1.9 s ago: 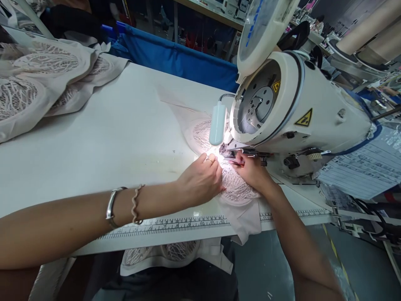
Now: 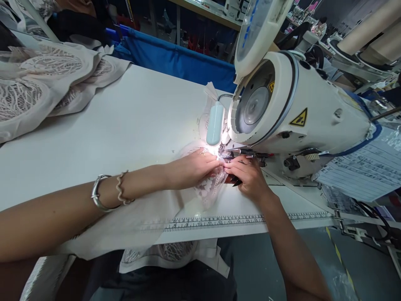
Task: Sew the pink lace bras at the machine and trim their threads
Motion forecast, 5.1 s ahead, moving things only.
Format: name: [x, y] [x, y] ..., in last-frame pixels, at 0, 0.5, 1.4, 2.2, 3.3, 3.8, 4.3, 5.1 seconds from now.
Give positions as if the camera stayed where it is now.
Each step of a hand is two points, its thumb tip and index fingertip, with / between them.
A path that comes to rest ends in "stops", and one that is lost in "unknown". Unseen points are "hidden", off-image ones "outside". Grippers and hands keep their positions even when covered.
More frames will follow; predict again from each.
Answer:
pink lace bra: [199, 171] [195, 161] [193, 160] [194, 157] [189, 154] [189, 151] [186, 146] [182, 139]
left hand: [211, 170]/[215, 174] [212, 163]/[212, 166] [215, 183]/[213, 175] [213, 167]/[208, 173] [215, 167]/[211, 169] [213, 171]/[218, 174] [209, 162]/[216, 167] [204, 148]/[217, 151]
right hand: [235, 169]/[224, 174] [232, 170]/[219, 168] [228, 170]/[221, 170] [229, 171]/[219, 172] [230, 171]/[221, 174] [227, 172]/[224, 175] [239, 170]/[222, 169] [237, 156]/[240, 153]

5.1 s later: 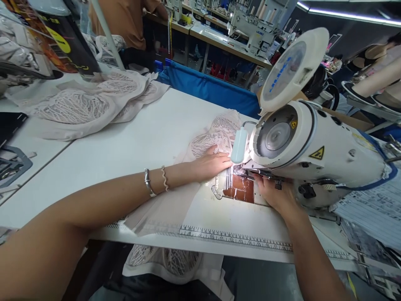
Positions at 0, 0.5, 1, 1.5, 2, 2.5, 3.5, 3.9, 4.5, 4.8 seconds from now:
pink lace bra: [204, 152] [202, 150] [200, 166] [196, 195] outside outside outside outside outside outside
black thread snips: hidden hidden [248, 177] [212, 206] outside outside outside outside outside outside
left hand: [222, 163]/[233, 168] [220, 161]/[233, 165] [214, 148]/[217, 141] [194, 209]/[191, 206] outside outside outside outside outside outside

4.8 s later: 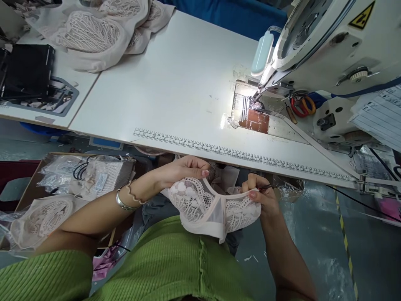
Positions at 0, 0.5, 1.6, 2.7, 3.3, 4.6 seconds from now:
pink lace bra: [212, 210] [213, 211] [214, 208] [218, 214] [218, 214] [228, 206]
black thread snips: [264, 188] [264, 190] [242, 198] [242, 198] [242, 197] [272, 209]
left hand: [213, 175]/[193, 176] [214, 177]/[194, 177] [225, 191]/[219, 190] [222, 204]/[223, 204] [222, 204]/[224, 204] [218, 157]/[219, 157]
right hand: [249, 192]/[257, 194] [249, 195]/[259, 197] [224, 202]/[224, 205] [230, 202]/[229, 209] [229, 202]/[228, 208] [252, 217]/[251, 222]

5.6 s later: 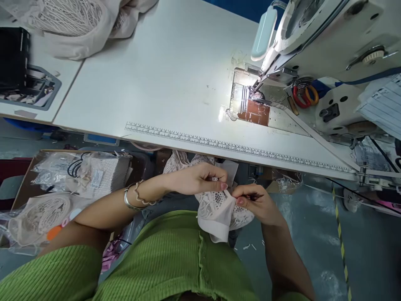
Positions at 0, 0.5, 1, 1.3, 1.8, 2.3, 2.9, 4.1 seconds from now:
left hand: [230, 188]/[213, 191] [228, 188]/[213, 191] [228, 199]/[224, 200] [226, 200]/[222, 201] [225, 201]/[223, 203] [225, 201]/[224, 204] [225, 202]/[224, 203] [223, 172]/[223, 170]
right hand: [235, 200]/[231, 208] [234, 200]/[228, 205] [233, 200]/[228, 206] [233, 200]/[227, 206] [235, 202]/[228, 208] [235, 203]/[229, 209] [234, 203]/[229, 209] [243, 206]/[246, 214]

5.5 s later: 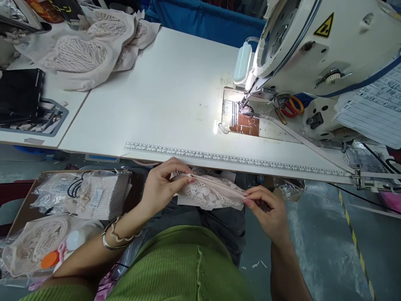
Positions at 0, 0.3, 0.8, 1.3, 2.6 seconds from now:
pink lace bra: [211, 192] [212, 191] [217, 205] [221, 201] [226, 204]
black thread snips: [263, 205] [260, 201] [265, 204] [254, 205] [271, 189]
left hand: [194, 175]/[193, 176] [192, 172]/[192, 174] [213, 204]/[217, 192] [224, 190]/[215, 200] [234, 189]/[230, 196]
right hand: [245, 197]/[246, 204] [244, 189]/[245, 191] [243, 203]/[247, 210] [232, 202]/[237, 201] [255, 182]/[244, 191]

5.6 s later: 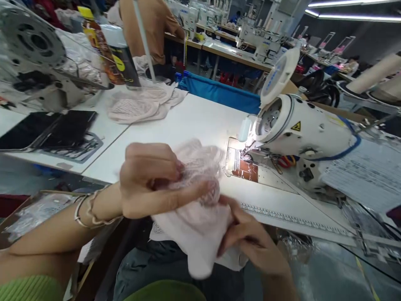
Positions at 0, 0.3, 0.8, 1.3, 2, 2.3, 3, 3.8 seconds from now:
pink lace bra: [197, 205] [215, 196] [218, 193] [217, 197] [216, 198] [213, 195] [230, 193] [232, 190]
black thread snips: hidden hidden [236, 188] [230, 187] [217, 198] [230, 202] [248, 190] [249, 167]
left hand: [180, 152]/[175, 156] [189, 145]/[187, 146] [219, 185]/[208, 198] [221, 192]/[205, 201] [217, 164]/[202, 180] unknown
right hand: [226, 236]/[215, 259] [221, 203]/[212, 210] [229, 180]/[227, 194] [217, 185]/[224, 196] [208, 192]/[217, 205] [216, 194]/[226, 209] [241, 192]/[253, 202] [247, 164]/[248, 170]

